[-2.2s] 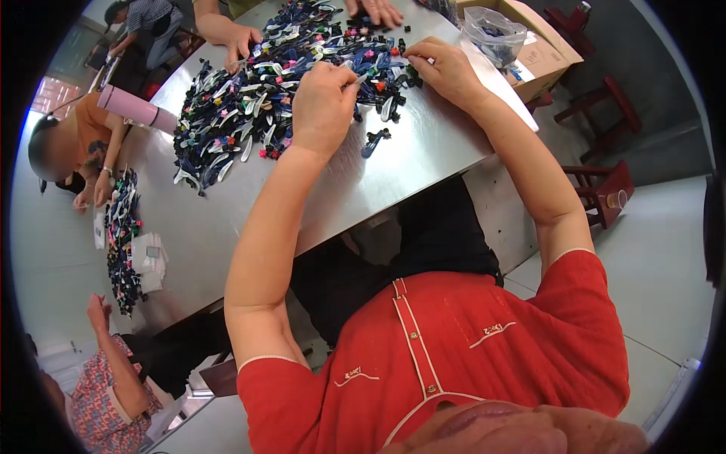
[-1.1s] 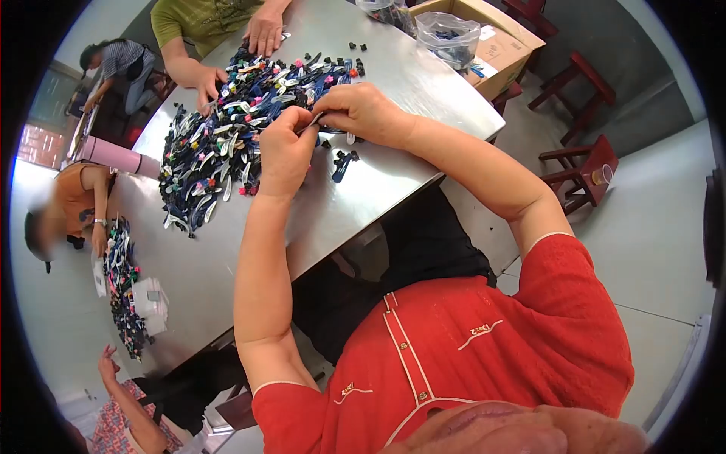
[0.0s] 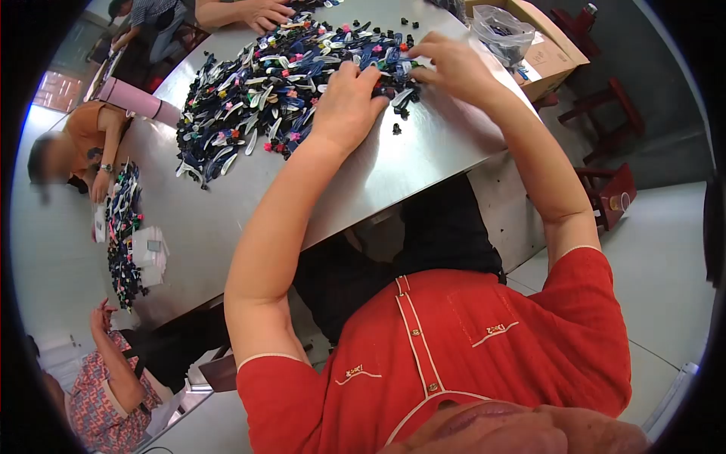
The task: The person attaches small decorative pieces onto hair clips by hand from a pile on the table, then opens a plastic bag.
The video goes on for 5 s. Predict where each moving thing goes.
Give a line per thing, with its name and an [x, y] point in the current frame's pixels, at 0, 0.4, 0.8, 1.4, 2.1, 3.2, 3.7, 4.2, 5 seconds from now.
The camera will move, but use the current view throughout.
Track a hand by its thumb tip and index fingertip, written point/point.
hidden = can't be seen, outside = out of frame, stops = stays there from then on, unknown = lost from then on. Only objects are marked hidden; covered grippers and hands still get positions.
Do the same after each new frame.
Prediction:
gray snap hair clip: hidden [359, 61] [353, 74] [494, 25] hidden hidden hidden hidden hidden
gray snap hair clip: hidden hidden hidden hidden [356, 70] [493, 19] hidden hidden hidden
gray snap hair clip: hidden hidden hidden hidden hidden hidden [343, 87] [355, 68] [492, 22]
left hand: [383, 101]/[376, 77] [357, 70]/[355, 68] [356, 79]/[349, 76] [343, 90]/[342, 89] [338, 76]/[336, 69] [318, 108]/[312, 101] [331, 93]/[327, 89] [351, 76]/[356, 66] [341, 82]/[315, 61]
right hand: [415, 69]/[414, 54] [404, 67]/[404, 60] [360, 75]/[354, 66] [500, 20]/[494, 16] [369, 68]/[363, 61] [512, 14]/[503, 10] [401, 85]/[397, 79] [363, 63]/[357, 59] [497, 20]/[493, 12]

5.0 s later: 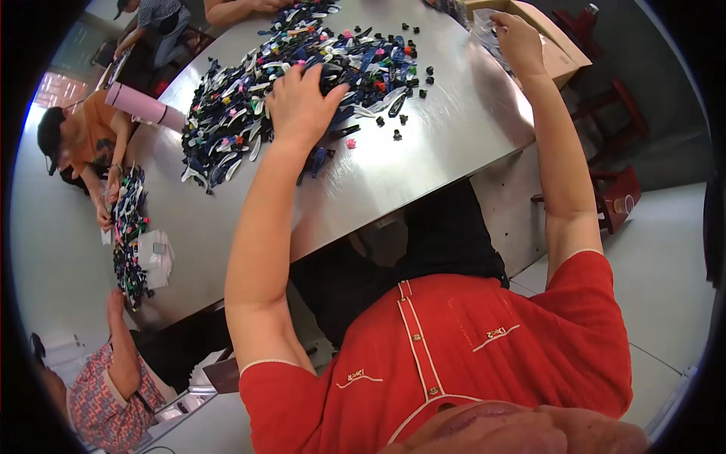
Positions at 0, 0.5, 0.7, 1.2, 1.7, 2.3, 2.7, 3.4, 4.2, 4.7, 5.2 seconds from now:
dark snap hair clip: hidden hidden hidden hidden [409, 57] [408, 75] [401, 74] hidden hidden hidden hidden
dark snap hair clip: hidden hidden hidden hidden hidden hidden hidden hidden [400, 50] [411, 55] [426, 56]
left hand: [342, 88]/[316, 68] [399, 95]/[380, 72] [351, 106]/[353, 96] [414, 146]/[421, 116] [335, 117]/[330, 96] [367, 119]/[348, 85] [380, 121]/[361, 87] [379, 133]/[371, 97] [364, 113]/[341, 85] [379, 134]/[359, 95] [359, 119]/[353, 100]
right hand: [497, 23]/[493, 15] [417, 66]/[404, 58] [405, 71]/[396, 61] [397, 66]/[391, 56] [421, 57]/[417, 54] [418, 79]/[412, 68] [409, 78]/[403, 72] [423, 39]/[429, 27] [403, 57]/[396, 52] [411, 62]/[410, 63] [425, 61]/[417, 45]

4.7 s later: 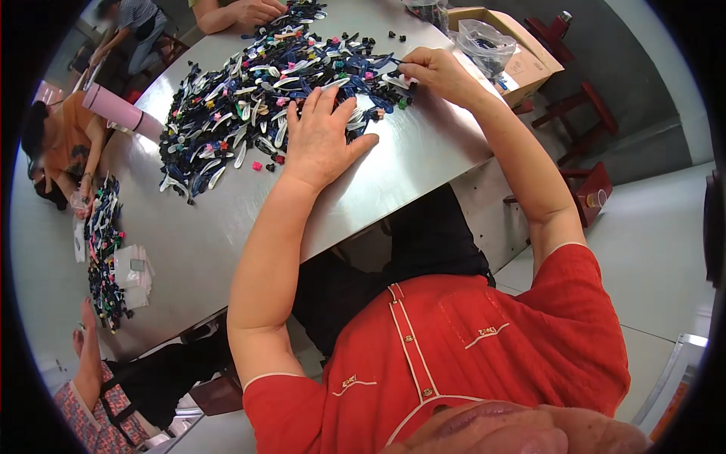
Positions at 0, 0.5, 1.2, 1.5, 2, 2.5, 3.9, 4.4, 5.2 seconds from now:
pile of assorted hair clips: [255, 102] [253, 102] [261, 98] [261, 99] [261, 99] [261, 99] [271, 112] [256, 110] [252, 110]
gray snap hair clip: hidden hidden [390, 83] [397, 74] [486, 14] hidden hidden hidden hidden
left hand: [371, 139]/[351, 100] [350, 125]/[345, 105] [360, 125]/[348, 93] [359, 125]/[356, 100] [358, 127]/[353, 100] [354, 129]/[349, 104] [367, 159]/[359, 124] [353, 111]/[335, 81] [344, 111]/[332, 86]
right hand: [402, 69]/[399, 70] [414, 68]/[407, 53] [397, 86]/[400, 80] [404, 75]/[399, 68] [485, 21]/[486, 13] [579, 364]/[485, 296] [398, 159]/[386, 116] [383, 71]/[378, 63] [400, 50]/[398, 47]

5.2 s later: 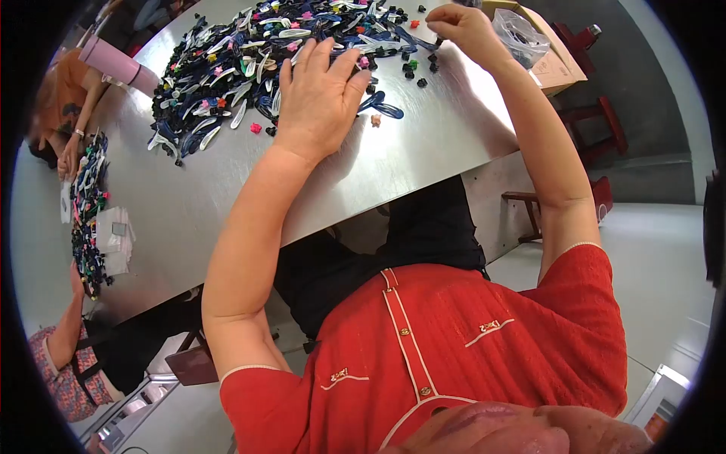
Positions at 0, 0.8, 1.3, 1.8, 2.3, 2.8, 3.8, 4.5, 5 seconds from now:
pile of assorted hair clips: [259, 66] [254, 66] [269, 57] [277, 55] [271, 59] [265, 58] [263, 56] [273, 52] [267, 51]
gray snap hair clip: hidden [389, 44] [419, 29] [521, 20] hidden hidden hidden hidden hidden
gray snap hair clip: hidden hidden hidden hidden [415, 50] [434, 42] hidden hidden hidden
gray snap hair clip: hidden hidden hidden hidden hidden hidden [388, 43] [521, 31] hidden
left hand: [364, 78]/[355, 49] [343, 72]/[334, 44] [321, 75]/[323, 67] [330, 98]/[326, 79] [311, 93]/[312, 76] [358, 101]/[363, 78] [326, 92]/[309, 79] [333, 105]/[329, 75] [325, 101]/[315, 79]
right hand: [431, 26]/[429, 22] [405, 42]/[405, 34] [422, 40]/[410, 25] [524, 23]/[522, 18] [428, 44]/[426, 40] [453, 50]/[454, 44] [405, 42]/[402, 38] [524, 30]/[528, 29] [413, 38]/[410, 31]

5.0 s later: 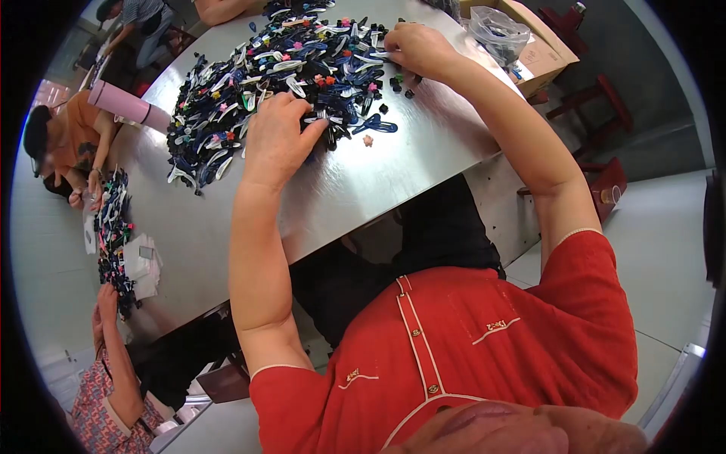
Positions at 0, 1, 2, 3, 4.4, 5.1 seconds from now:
left hand: [320, 125]/[309, 106] [377, 130]/[370, 95] [412, 167]/[401, 121] [341, 83]/[336, 68] [368, 102]/[352, 66] [356, 127]/[340, 92]
right hand: [395, 52]/[391, 46] [395, 55]/[390, 49] [446, 54]/[443, 47] [518, 15]/[510, 12] [489, 34]/[490, 30] [380, 75]/[377, 72]

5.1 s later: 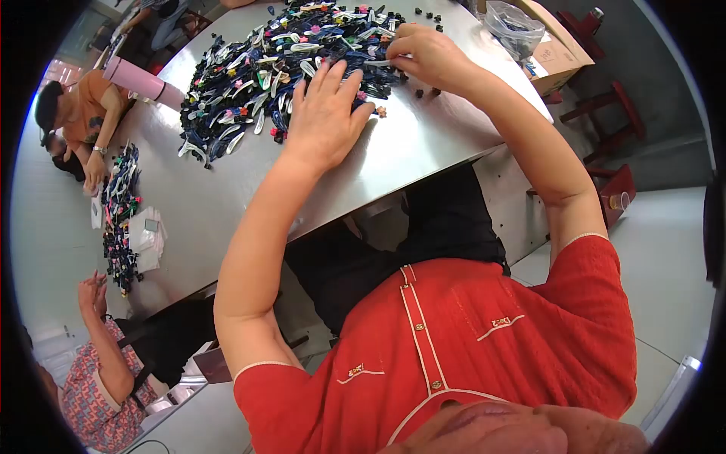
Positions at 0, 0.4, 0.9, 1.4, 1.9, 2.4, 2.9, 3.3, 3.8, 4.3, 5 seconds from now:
pile of assorted hair clips: [278, 70] [280, 67] [279, 70] [283, 65] [275, 71] [271, 70] [289, 60] [282, 68] [274, 75] [293, 65] [287, 68]
black snap hair clip: hidden [386, 83] [386, 83] [386, 83] [386, 83] [381, 94] [515, 18] hidden hidden hidden hidden
left hand: [369, 107]/[355, 73] [356, 83]/[348, 56] [361, 131]/[346, 98] [353, 130]/[342, 93] [328, 119]/[325, 100] [333, 116]/[317, 99] [352, 113]/[339, 97] [320, 118]/[309, 99] [329, 123]/[322, 98] [358, 117]/[361, 88] [386, 81]/[379, 71]
right hand: [394, 60]/[392, 56] [514, 15]/[516, 10] [397, 82]/[391, 73] [444, 46]/[442, 39] [415, 68]/[411, 63] [397, 94]/[394, 89] [515, 24]/[515, 16] [477, 42]/[475, 38] [397, 90]/[388, 79] [412, 70]/[411, 66] [425, 91]/[418, 74]

